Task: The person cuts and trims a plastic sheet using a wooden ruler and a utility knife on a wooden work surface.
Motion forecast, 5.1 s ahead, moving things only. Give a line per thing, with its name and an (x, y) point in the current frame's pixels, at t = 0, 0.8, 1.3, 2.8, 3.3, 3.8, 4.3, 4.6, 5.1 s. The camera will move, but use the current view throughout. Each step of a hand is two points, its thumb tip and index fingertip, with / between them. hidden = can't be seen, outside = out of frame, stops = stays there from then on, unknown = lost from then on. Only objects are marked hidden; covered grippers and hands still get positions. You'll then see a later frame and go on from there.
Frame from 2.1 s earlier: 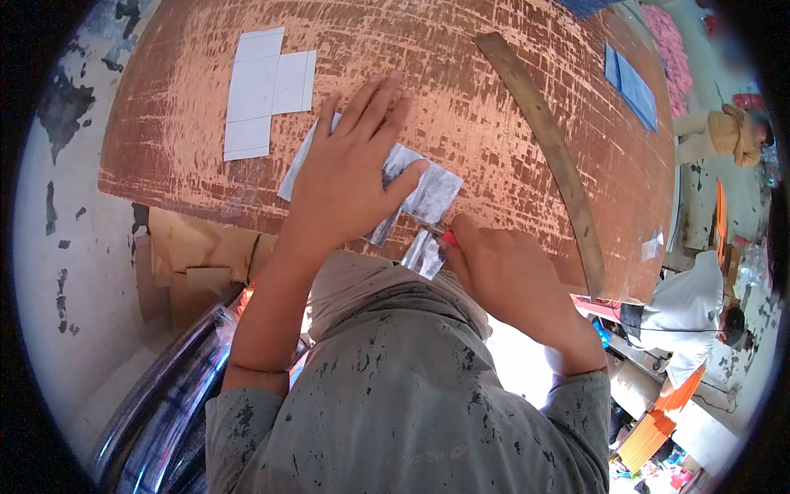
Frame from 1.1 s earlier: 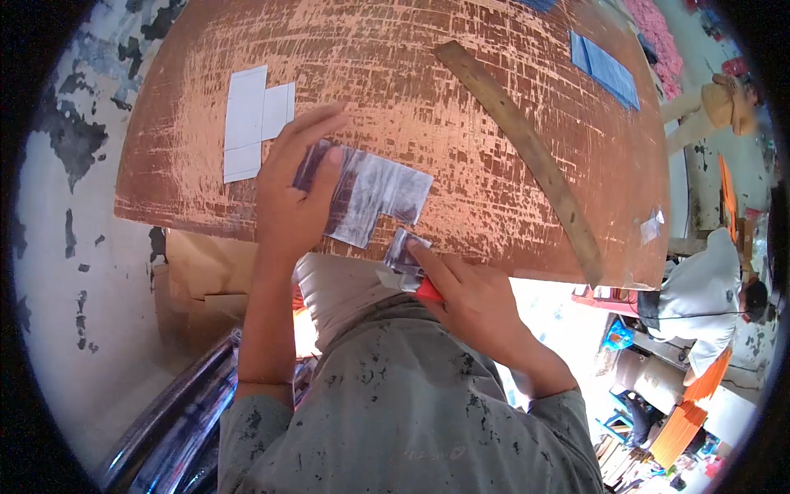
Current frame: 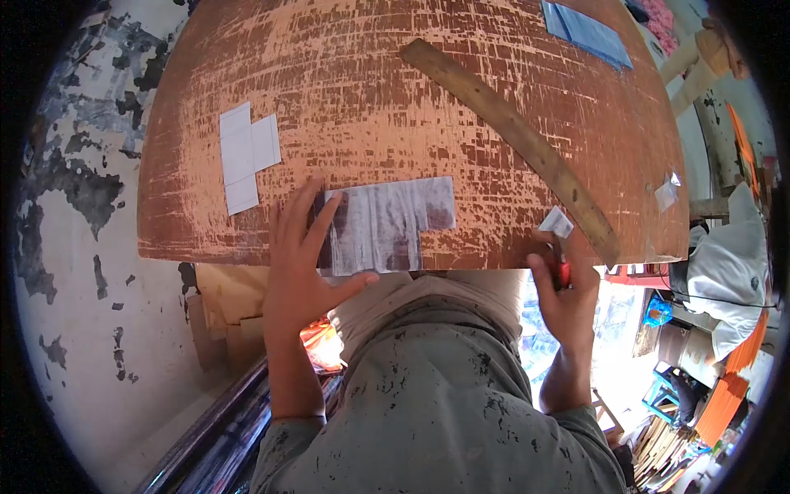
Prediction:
stack of clear plastic sheets: (380, 225) (411, 246) (408, 240) (377, 200) (379, 193) (376, 206) (383, 211) stops
red utility knife: (563, 267) (514, 246) (512, 267) (528, 245) (485, 254) (428, 240) (418, 241) stops
left hand: (375, 272)/(340, 195) (405, 302)/(360, 213) (402, 297)/(345, 207) (401, 247)/(335, 193) (385, 250)/(358, 188) (383, 159)/(381, 117) (394, 156)/(394, 108) stops
right hand: (530, 259)/(541, 233) (468, 257)/(483, 271) (463, 288)/(462, 262) (500, 245)/(496, 227) (476, 268)/(476, 252) (431, 250)/(441, 241) (422, 254)/(430, 236) (420, 251)/(429, 235) (420, 245)/(435, 236)

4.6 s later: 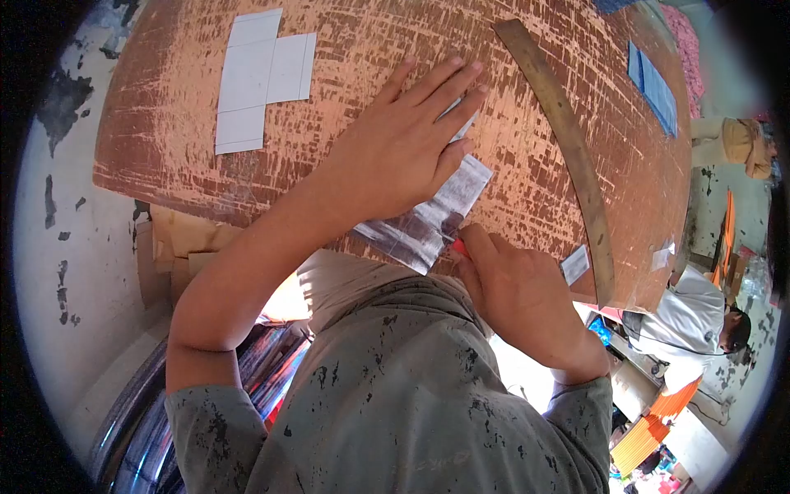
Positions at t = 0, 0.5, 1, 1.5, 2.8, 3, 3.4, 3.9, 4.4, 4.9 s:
red utility knife: (459, 247) (456, 243) (473, 252) (493, 262) (460, 244) (470, 248) (484, 255) (519, 264) (466, 245) (465, 245)
right hand: (461, 262)/(473, 245) (461, 254)/(477, 247) (477, 265)/(492, 256) (489, 273)/(508, 267) (463, 256)/(483, 248) (470, 259)/(490, 254) (484, 269)/(502, 260) (513, 274)/(532, 269) (465, 259)/(479, 241) (462, 254)/(480, 245)

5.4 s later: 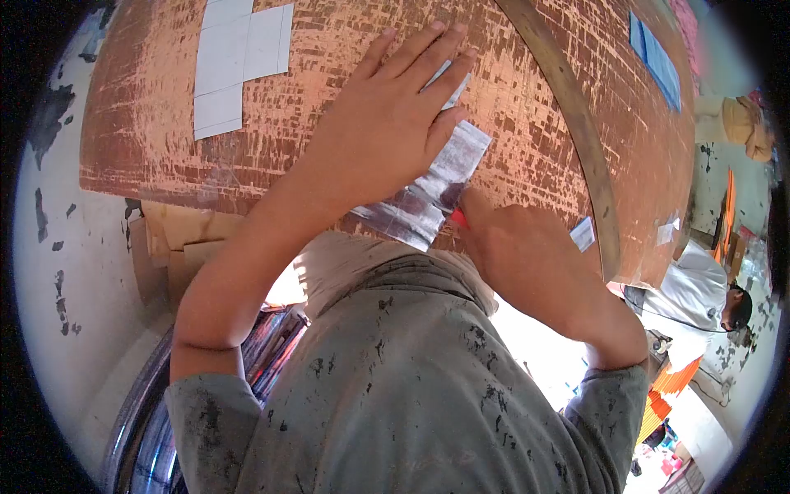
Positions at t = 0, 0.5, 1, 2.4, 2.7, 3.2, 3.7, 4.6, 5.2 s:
stack of clear plastic sheets: (426, 177) (423, 177) (411, 172) (415, 173) (415, 173) (412, 169) (396, 165) (388, 152) (389, 148)
red utility knife: (458, 219) (494, 232) (585, 283) (546, 317) (542, 322) (519, 280) (501, 267) (480, 236) (462, 214)
left hand: (455, 114)/(469, 54) (458, 112)/(462, 57) (427, 102)/(411, 50) (502, 359)/(546, 328) (486, 360)/(517, 320) (397, 197)/(415, 128) (401, 195)/(372, 117) (394, 135)/(356, 70) unknown
right hand: (462, 230)/(478, 218) (493, 244)/(512, 236) (543, 301)/(543, 306) (592, 283)/(550, 341) (589, 296)/(542, 346) (512, 290)/(488, 287) (485, 282)/(479, 266) (470, 248)/(487, 241) (457, 227)/(476, 223)

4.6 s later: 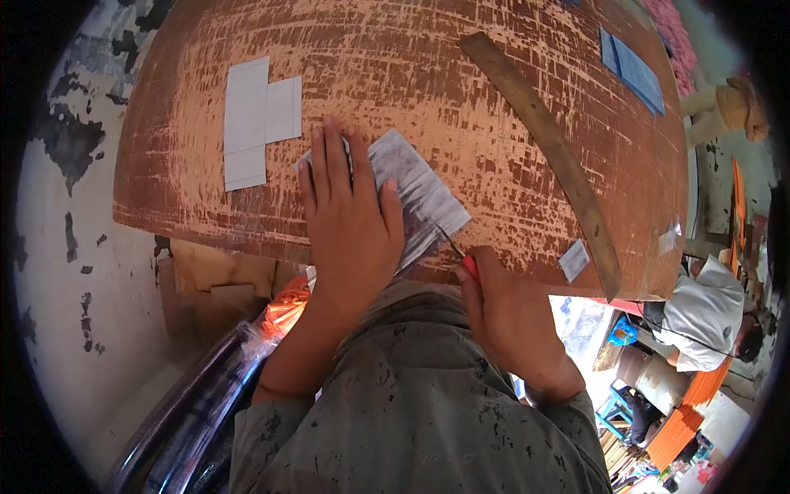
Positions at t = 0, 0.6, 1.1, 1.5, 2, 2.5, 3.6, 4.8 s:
red utility knife: (469, 266) (451, 248) (450, 248) (451, 249) (466, 266) (470, 277) (449, 246) (462, 269)
right hand: (461, 276)/(476, 269) (448, 259)/(465, 255) (447, 259)/(461, 250) (447, 261)/(464, 254) (462, 276)/(480, 277) (466, 287)/(483, 285) (444, 256)/(463, 255) (463, 277)/(479, 281)

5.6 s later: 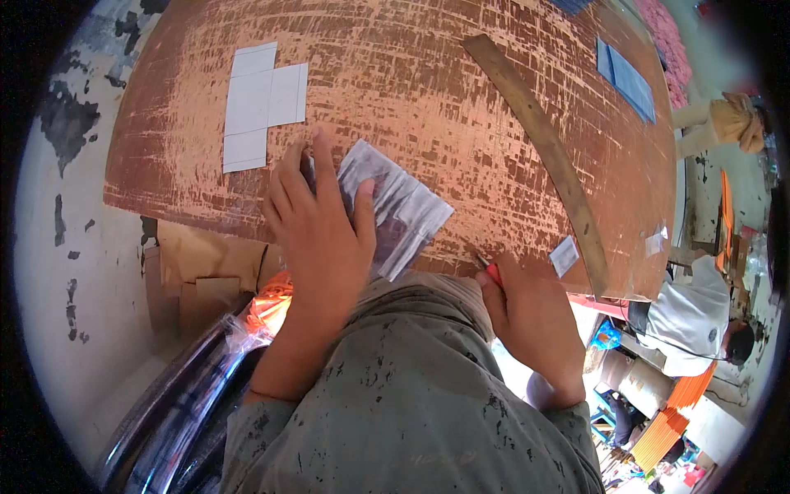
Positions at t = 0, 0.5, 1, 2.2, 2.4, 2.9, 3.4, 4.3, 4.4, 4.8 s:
red utility knife: (492, 272) (443, 232) (437, 230) (435, 230) (430, 232) (441, 239) (464, 255) (435, 232) (435, 231) (449, 243)
left hand: (360, 183)/(317, 132) (418, 133)/(412, 76) (417, 137)/(412, 86) (412, 140)/(417, 84) (414, 140)/(417, 84) stops
right hand: (482, 283)/(497, 281) (447, 245)/(461, 240) (439, 242)/(452, 232) (438, 240)/(452, 233) (438, 240)/(453, 235) (447, 249)/(462, 244) (474, 267)/(479, 260) (435, 240)/(450, 235) (433, 239)/(449, 233) (451, 254)/(466, 248)

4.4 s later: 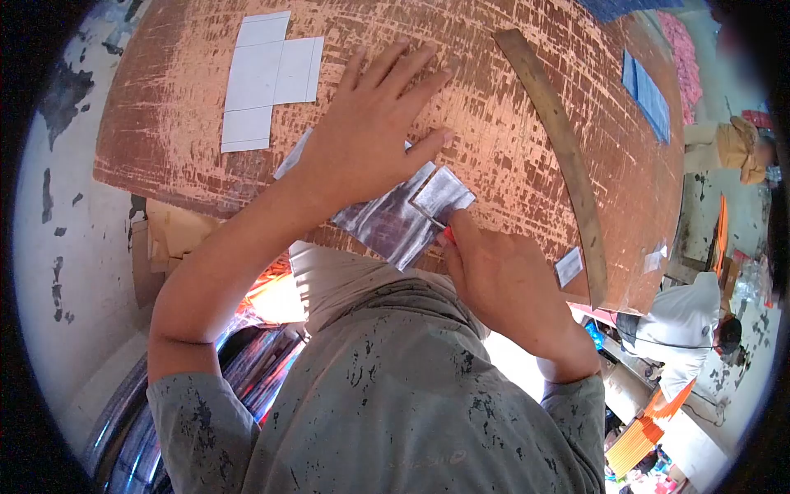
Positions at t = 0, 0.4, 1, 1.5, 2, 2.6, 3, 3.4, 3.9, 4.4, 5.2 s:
red utility knife: (448, 233) (460, 246) (455, 238) (447, 233) (461, 247) (471, 249) (450, 235) (445, 234) (472, 246) (450, 234) (461, 242)
right hand: (446, 242)/(462, 236) (462, 258)/(478, 252) (454, 246)/(467, 241) (446, 241)/(462, 234) (465, 258)/(475, 252) (466, 260)/(484, 259) (444, 241)/(464, 239) (447, 244)/(464, 240) (466, 257)/(485, 256) (443, 240)/(463, 235) (459, 249)/(477, 245)

